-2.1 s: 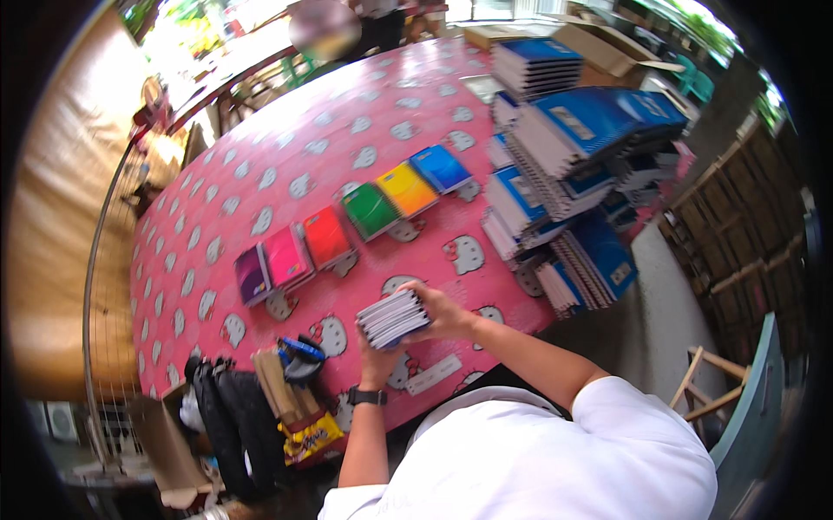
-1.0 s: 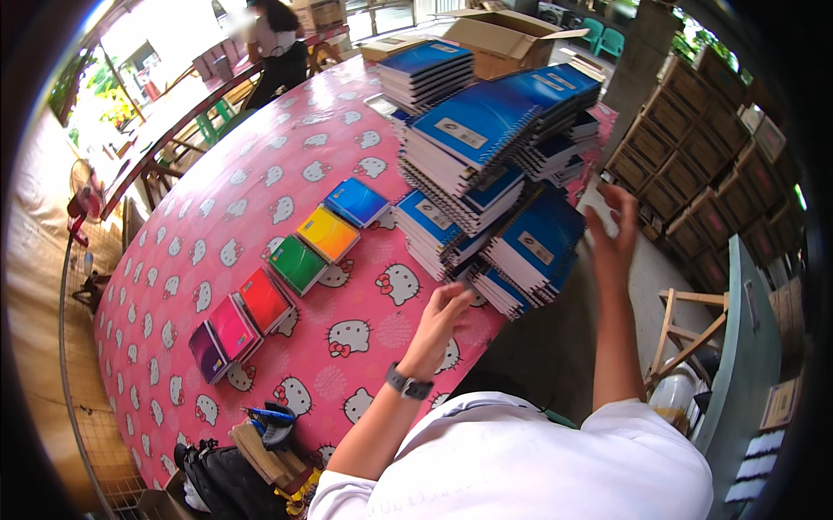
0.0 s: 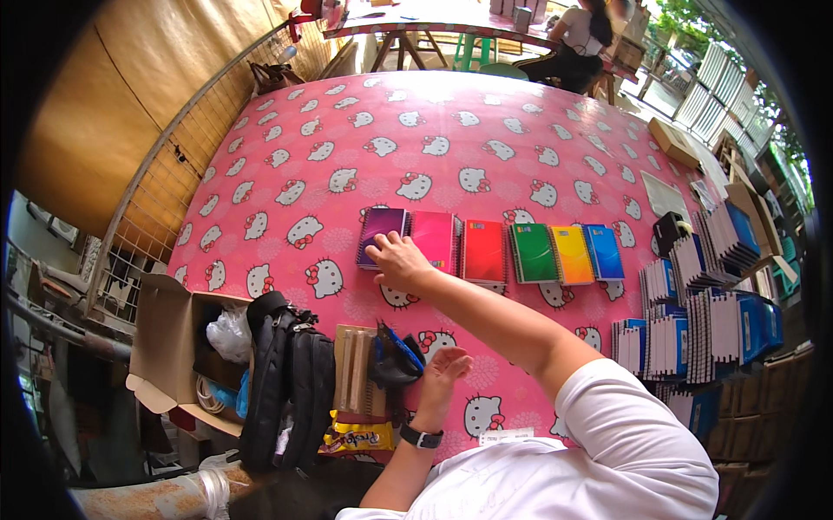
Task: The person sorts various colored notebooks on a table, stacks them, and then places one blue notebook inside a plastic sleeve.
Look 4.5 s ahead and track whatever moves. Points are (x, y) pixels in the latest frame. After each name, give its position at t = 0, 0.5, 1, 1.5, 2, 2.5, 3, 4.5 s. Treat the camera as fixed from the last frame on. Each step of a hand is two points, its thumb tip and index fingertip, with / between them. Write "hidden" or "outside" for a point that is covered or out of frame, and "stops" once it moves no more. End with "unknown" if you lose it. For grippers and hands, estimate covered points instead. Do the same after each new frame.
purple spiral notebook: (381, 234) (389, 233) (476, 361) hidden hidden hidden hidden hidden
pink spiral notebook: (431, 239) (431, 239) (431, 239) (490, 348) (477, 363) (480, 362) hidden hidden
red spiral notebook: (484, 251) (484, 251) (484, 251) (484, 251) (484, 251) (491, 251) (473, 366) (474, 334)
green spiral notebook: (534, 252) (534, 252) (534, 252) (534, 252) (534, 252) (534, 252) (534, 252) (473, 374)
left hand: (466, 358)/(464, 352) (417, 338)/(387, 323) (479, 363)/(458, 348) (439, 340)/(460, 341) (474, 359)/(462, 349) (465, 351)/(463, 345) (449, 346)/(456, 342) (478, 361)/(457, 343)
right hand: (384, 271)/(379, 250) (396, 236)/(395, 228) (439, 276)/(432, 244) (484, 305)/(479, 304) (477, 280)/(481, 258) (502, 278)/(499, 273) (503, 340)/(510, 333) (553, 261)/(576, 249)

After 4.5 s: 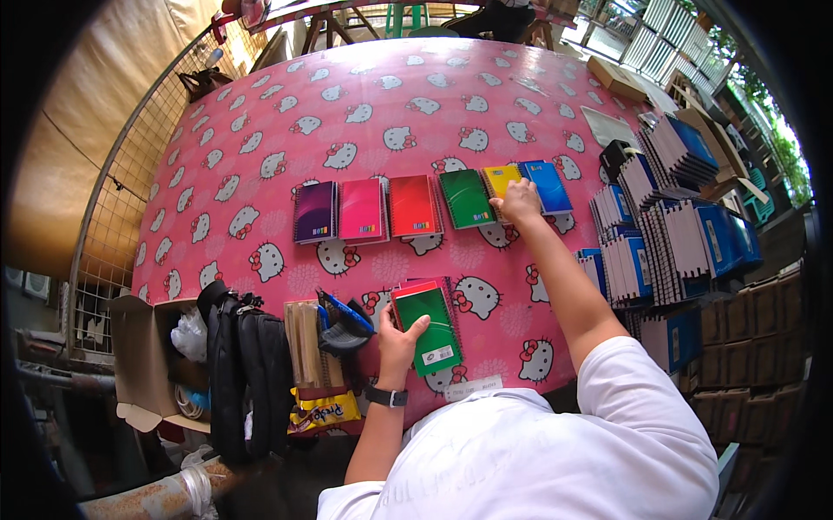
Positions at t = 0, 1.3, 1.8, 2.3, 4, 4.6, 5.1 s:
green spiral notebook: (428, 330) (443, 364) (445, 366) (447, 363) hidden hidden hidden
yellow spiral notebook: (504, 187) (420, 319) (426, 319) (427, 317) hidden hidden hidden
blue spiral notebook: (547, 187) (547, 187) (547, 172) (562, 175) (524, 328) (783, 217) (748, 223)
left hand: (426, 316)/(402, 301) (419, 316)/(408, 304) (424, 318)/(408, 307) (426, 315)/(410, 302) (501, 325)/(505, 289) (633, 343)/(616, 259) (582, 389)/(595, 329)
right hand: (490, 203)/(513, 187) (477, 237)/(482, 224) (539, 179)/(552, 172) (547, 169)/(552, 161) (537, 371)/(565, 306) (790, 258)/(776, 242) (787, 258)/(796, 255)

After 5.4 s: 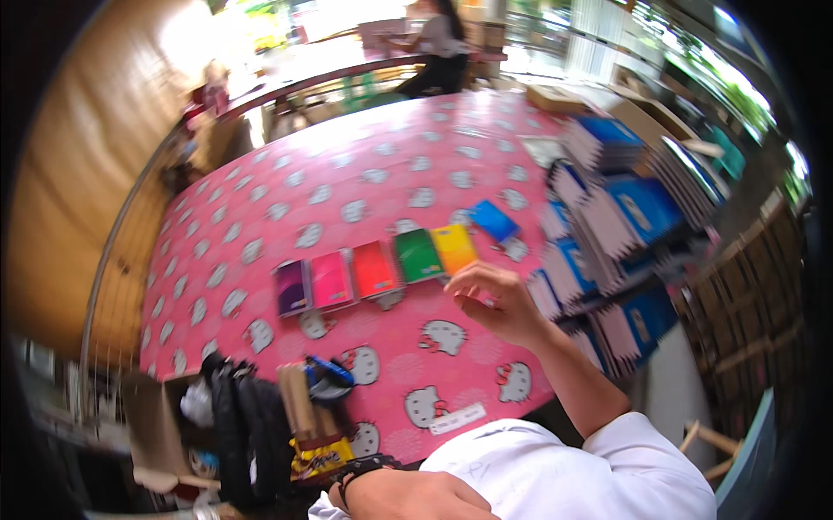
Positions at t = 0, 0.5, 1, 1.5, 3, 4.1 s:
purple spiral notebook: (292, 287) (292, 287) (288, 312) (408, 364) (406, 364) hidden
pink spiral notebook: (331, 279) (331, 279) (331, 279) (332, 281) (318, 253) (406, 357)
left hand: outside (340, 500)/(323, 489) (285, 343)/(245, 335) (402, 364)/(381, 359) (398, 360)/(378, 355) (391, 360)/(381, 353)
right hand: (459, 304)/(453, 292) (305, 311)/(300, 296) (296, 290)/(290, 292) (355, 304)/(326, 285) (335, 261)/(321, 254) (380, 260)/(383, 238)

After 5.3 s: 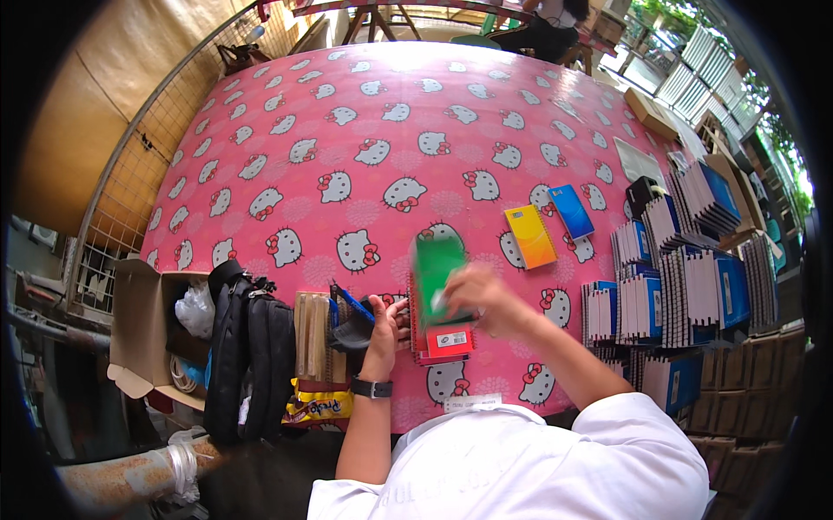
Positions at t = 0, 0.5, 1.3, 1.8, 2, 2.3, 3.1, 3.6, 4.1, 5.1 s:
green spiral notebook: (441, 277) (447, 308) (452, 296) (472, 295) (483, 294) hidden hidden hidden hidden hidden
yellow spiral notebook: (530, 237) (524, 233) (423, 309) (412, 327) (439, 327) hidden hidden hidden hidden hidden
blue spiral notebook: (570, 212) (570, 212) (554, 201) (440, 314) (459, 320) (470, 338) (498, 346) (701, 404) (707, 385) (707, 385)
left hand: (377, 300)/(411, 303) (434, 320)/(413, 300) (432, 323)/(417, 304) (413, 303)/(420, 299) (451, 329)/(433, 295) (466, 360)/(438, 299) (490, 377)/(485, 351) (689, 418)/(674, 370) (684, 360)/(656, 336) (451, 447)/(443, 448)
right hand: (473, 306)/(466, 295) (529, 238)/(537, 227) (564, 202)/(583, 202) (471, 316)/(464, 291) (463, 317)/(477, 270) (478, 361)/(485, 290) (496, 382)/(503, 343) (702, 423)/(707, 371) (709, 369)/(705, 337) (612, 420)/(609, 418)

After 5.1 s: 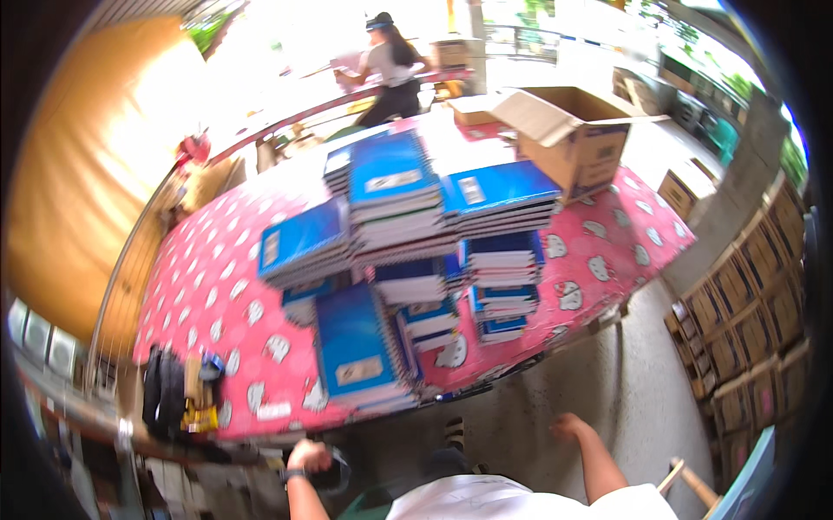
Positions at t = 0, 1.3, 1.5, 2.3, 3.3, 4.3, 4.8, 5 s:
open cardboard box: (573, 136) (614, 136) (603, 129) stops
black tape dispenser: (433, 200) (433, 200) (433, 200) (433, 225) (587, 189) (591, 180) stops
clear plastic sleeve: (458, 168) (458, 168) (458, 168) (458, 168) (459, 174) (629, 267) (594, 244) (579, 268)
left hand: (326, 466)/(319, 466) (600, 345)/(592, 345) (599, 264)/(593, 261) (569, 251)/(564, 247) (475, 161)/(473, 146) (607, 233)/(606, 235) (574, 232)/(574, 227) (540, 267)/(526, 261)
right hand: (550, 430)/(552, 428) (620, 126)/(619, 120) (597, 110)/(591, 97) (427, 192)/(427, 198) (575, 167)/(570, 164) (683, 188)/(681, 184) (619, 234)/(606, 239) (599, 255)/(592, 251)

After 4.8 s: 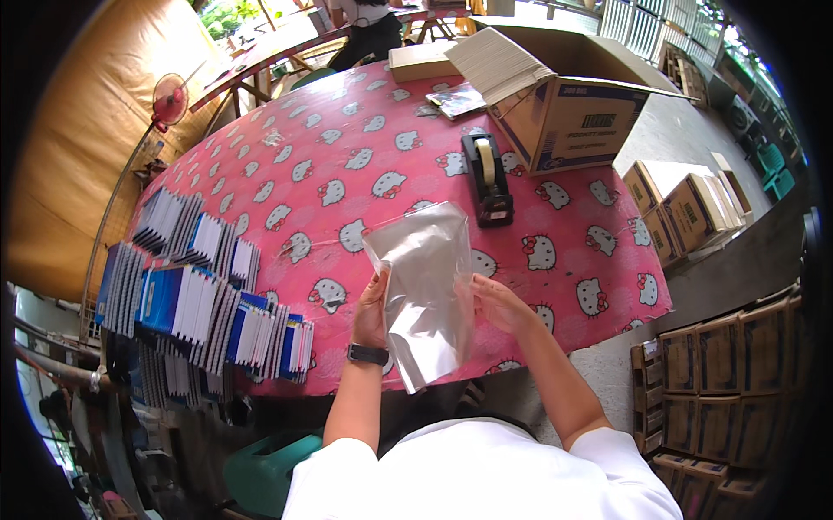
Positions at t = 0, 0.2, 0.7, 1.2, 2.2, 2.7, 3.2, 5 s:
clear plastic sleeve: (423, 292) (417, 308) (396, 314) (406, 307) (393, 324) (393, 324) (393, 324) (407, 319)
stack of spiral notebooks with blue cover: (176, 302) (176, 302) (176, 302) (176, 302) (176, 302) (179, 309) (247, 366) (394, 306)
left hand: (386, 276)/(393, 265) (362, 298)/(350, 288) (401, 305)/(402, 293) (354, 323)/(349, 309) (364, 343)/(344, 323) (227, 369)/(181, 340) (283, 391)/(257, 343) (385, 311)/(355, 302)
right hand: (476, 284)/(458, 282) (445, 300)/(445, 290) (391, 346)/(387, 335) (431, 296)/(431, 272) (225, 262)/(251, 246) (190, 279)/(210, 262) (293, 386)/(267, 296) (458, 301)/(461, 285)

